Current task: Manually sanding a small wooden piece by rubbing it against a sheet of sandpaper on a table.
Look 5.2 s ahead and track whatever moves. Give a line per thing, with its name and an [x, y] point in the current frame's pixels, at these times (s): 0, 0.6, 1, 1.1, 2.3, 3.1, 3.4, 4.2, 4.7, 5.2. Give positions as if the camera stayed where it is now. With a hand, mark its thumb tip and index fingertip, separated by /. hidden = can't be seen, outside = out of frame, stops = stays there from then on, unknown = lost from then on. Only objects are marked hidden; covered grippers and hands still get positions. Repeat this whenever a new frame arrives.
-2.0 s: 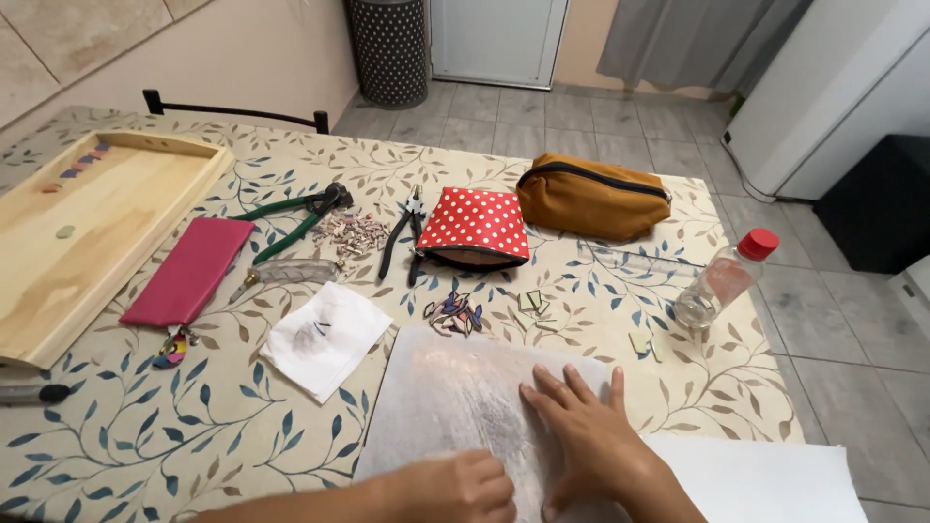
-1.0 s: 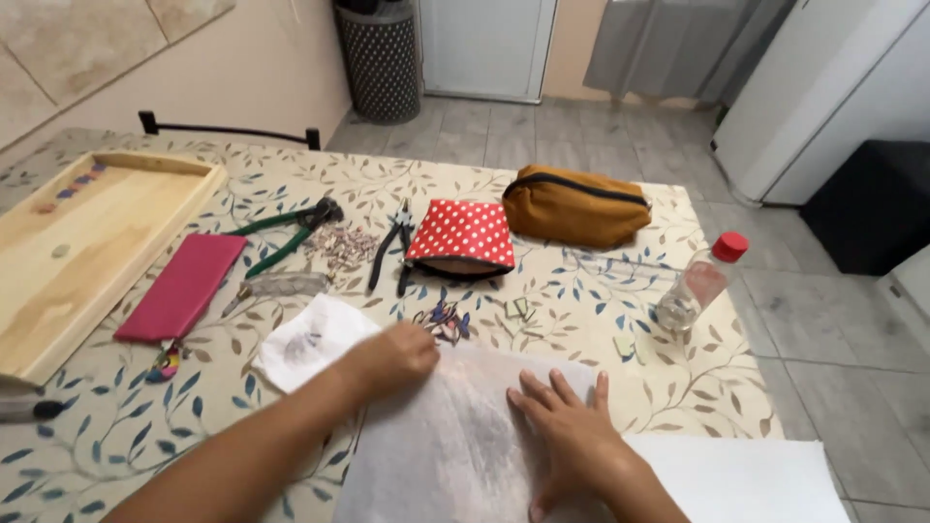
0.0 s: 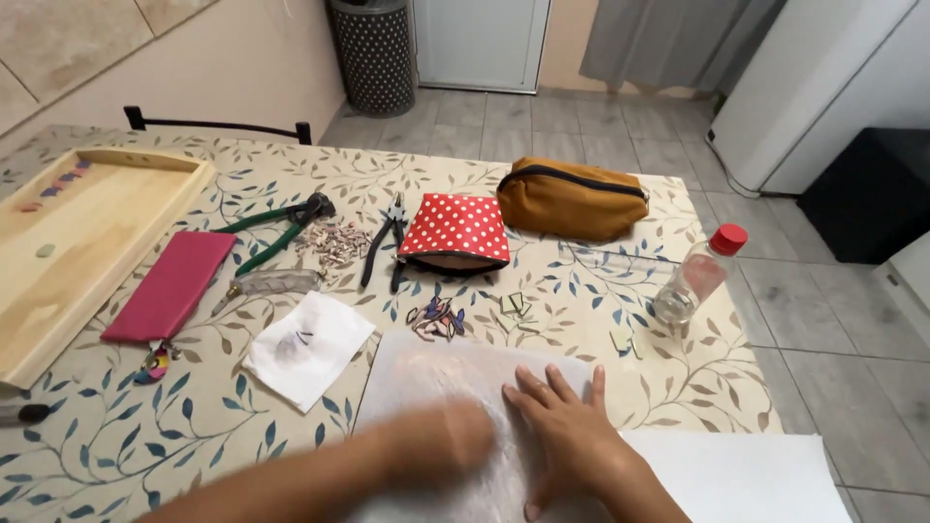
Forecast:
left hand: [480, 448]/[473, 453] [490, 449]/[494, 443] [492, 470]/[502, 464] [499, 482]/[509, 480] [421, 396]/[425, 405] [414, 414]/[406, 422] [386, 362]/[385, 369] [477, 413]/[476, 371] [467, 417]/[457, 367] [477, 402]/[480, 396]
right hand: [534, 522]/[507, 384] [535, 517]/[507, 385] [535, 517]/[505, 387] [531, 521]/[505, 383] [529, 519]/[505, 385] [515, 511]/[500, 385] [519, 514]/[500, 385] [470, 429]/[478, 415] [502, 413]/[496, 410] [499, 403]/[494, 396]

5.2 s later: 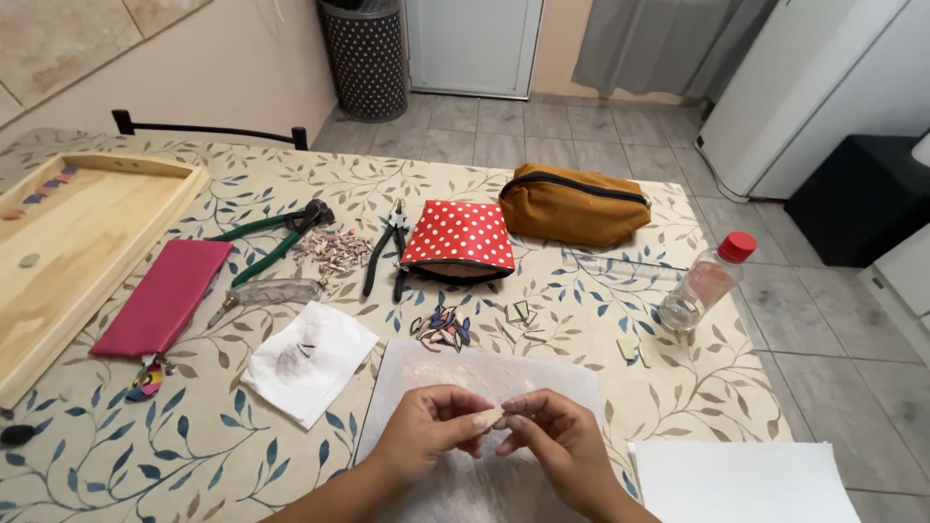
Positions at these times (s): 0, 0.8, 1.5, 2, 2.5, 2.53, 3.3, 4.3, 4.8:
left hand: [488, 419]/[491, 413] [464, 424]/[467, 430] [484, 479]/[480, 480] [456, 383]/[443, 398] [501, 460]/[494, 457] [507, 479]/[499, 480] [508, 477]/[496, 480] [475, 469]/[455, 484] [410, 390]/[391, 417]
right hand: [511, 420]/[505, 413] outside/[500, 408] [525, 518]/[498, 407] outside/[507, 393] [533, 500]/[511, 388] [533, 512]/[511, 382] outside/[514, 386] outside/[511, 388] outside/[506, 389]

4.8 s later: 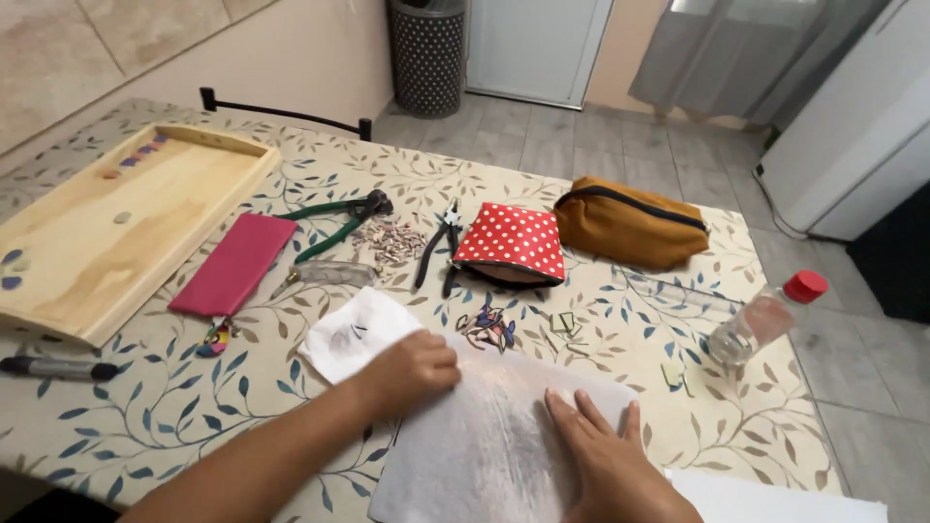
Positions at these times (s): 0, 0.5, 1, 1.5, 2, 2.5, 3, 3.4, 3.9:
small pale green wooden piece: hidden hidden hidden [480, 388] [544, 436] [539, 418] [530, 422] stops
left hand: [460, 380]/[440, 403] [462, 456]/[438, 463] [433, 407]/[406, 425] [479, 394]/[477, 389] [540, 438]/[530, 402] [527, 430]/[535, 409] [539, 433]/[533, 423] [536, 418]/[530, 434] [525, 411]/[522, 435]
right hand: outside/[550, 393] [548, 498]/[549, 392] [547, 516]/[547, 390] [545, 492]/[553, 385] [532, 452]/[532, 431] [552, 426]/[531, 423] [539, 438]/[527, 466] [540, 434]/[523, 457] [542, 430]/[519, 452]

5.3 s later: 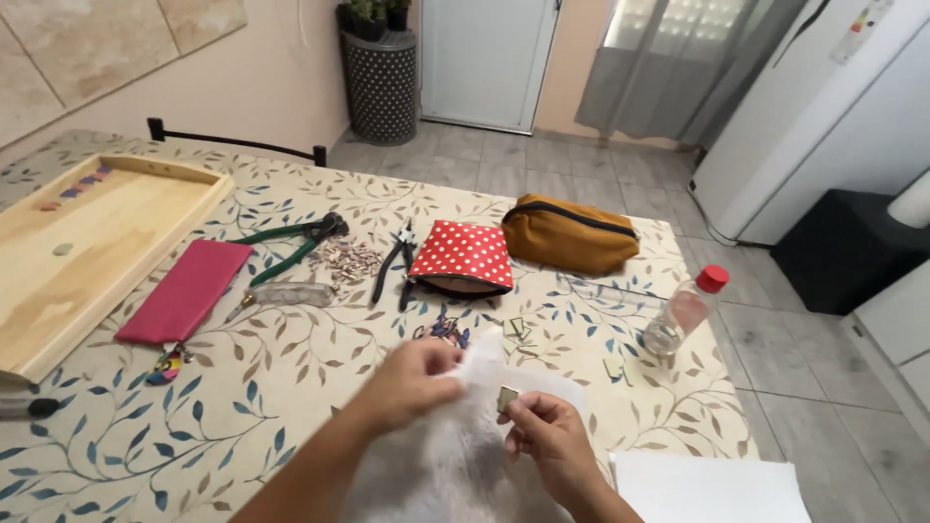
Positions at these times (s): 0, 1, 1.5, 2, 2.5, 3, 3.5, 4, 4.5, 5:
white paper towel: [468, 385] [500, 420] [497, 437] stops
left hand: [456, 385]/[437, 387] [506, 411]/[494, 415] [490, 408]/[494, 411] [501, 399]/[497, 404] [495, 404]/[501, 399] [492, 399]/[499, 402] [509, 410]/[485, 413] [503, 412]/[503, 400] [502, 410]/[506, 404] [496, 398]/[504, 401]
right hand: [509, 404]/[509, 417] [491, 444]/[497, 401] [500, 422]/[498, 408] [515, 417]/[506, 401] [522, 404]/[512, 427] [521, 401]/[509, 419] [516, 410]/[507, 427] [520, 402]/[504, 414] [508, 417]/[501, 407] [513, 414]/[519, 394]

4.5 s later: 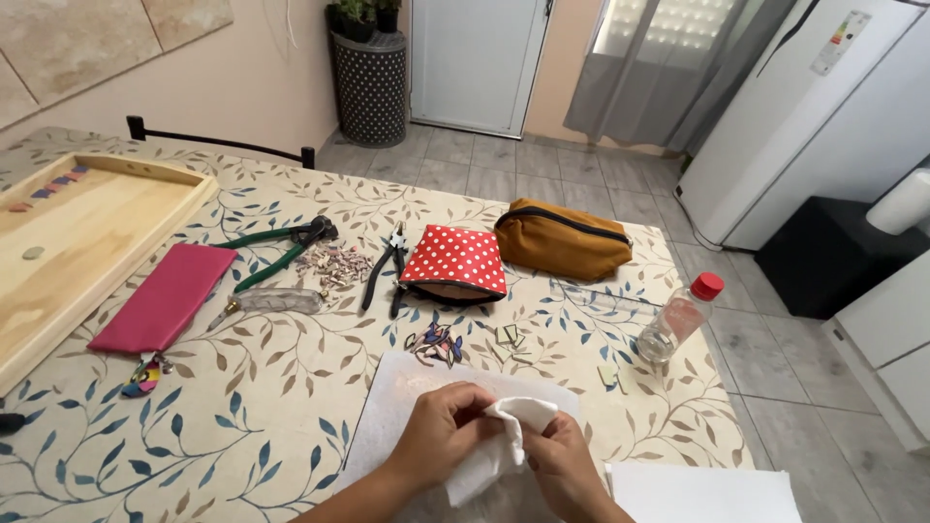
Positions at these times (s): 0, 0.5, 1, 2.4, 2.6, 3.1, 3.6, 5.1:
small pale green wooden piece: hidden hidden hidden hidden hidden hidden [528, 402] [514, 423]
white paper towel: [497, 446] [497, 442] [513, 439] [506, 429] [506, 431] [506, 426] [491, 425] [478, 399]
left hand: [500, 420]/[504, 414] [494, 408]/[501, 410] [506, 424]/[511, 408] [508, 421]/[492, 417] [505, 414]/[495, 412] [517, 452]/[514, 382] [469, 405]/[483, 401] [478, 393]/[485, 389]
right hand: [505, 426]/[498, 416] [510, 423]/[516, 402] [521, 425]/[546, 420] [495, 440]/[497, 418] [492, 443]/[501, 414] [504, 432]/[504, 407] [525, 415]/[520, 389] [507, 430]/[529, 417]

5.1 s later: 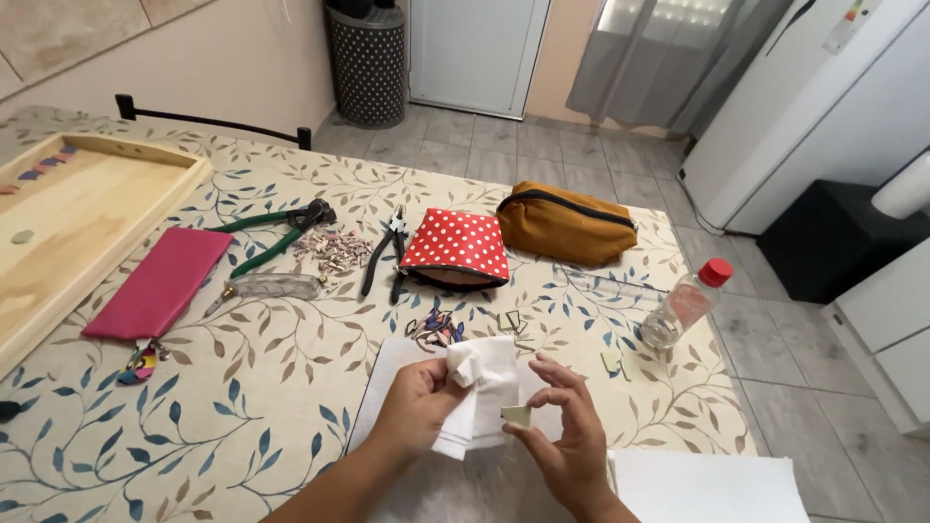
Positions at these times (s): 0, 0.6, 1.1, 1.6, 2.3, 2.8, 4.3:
small pale green wooden piece: [516, 415] [513, 417] [506, 413] [520, 404] hidden hidden [649, 378]
white paper towel: [480, 391] [490, 416] [485, 409] [440, 358] [400, 338] [397, 336] [290, 358]
left hand: [479, 385]/[487, 380] [492, 413]/[501, 411] [488, 403]/[489, 407] [438, 349]/[441, 345] [396, 326]/[396, 316] [391, 322]/[390, 312] [426, 386]/[433, 366]
right hand: [509, 423]/[532, 409] [508, 422]/[527, 409] [503, 424]/[521, 411] [512, 419]/[537, 406] [650, 388]/[673, 382] [635, 394]/[657, 375] [494, 400]/[493, 379]

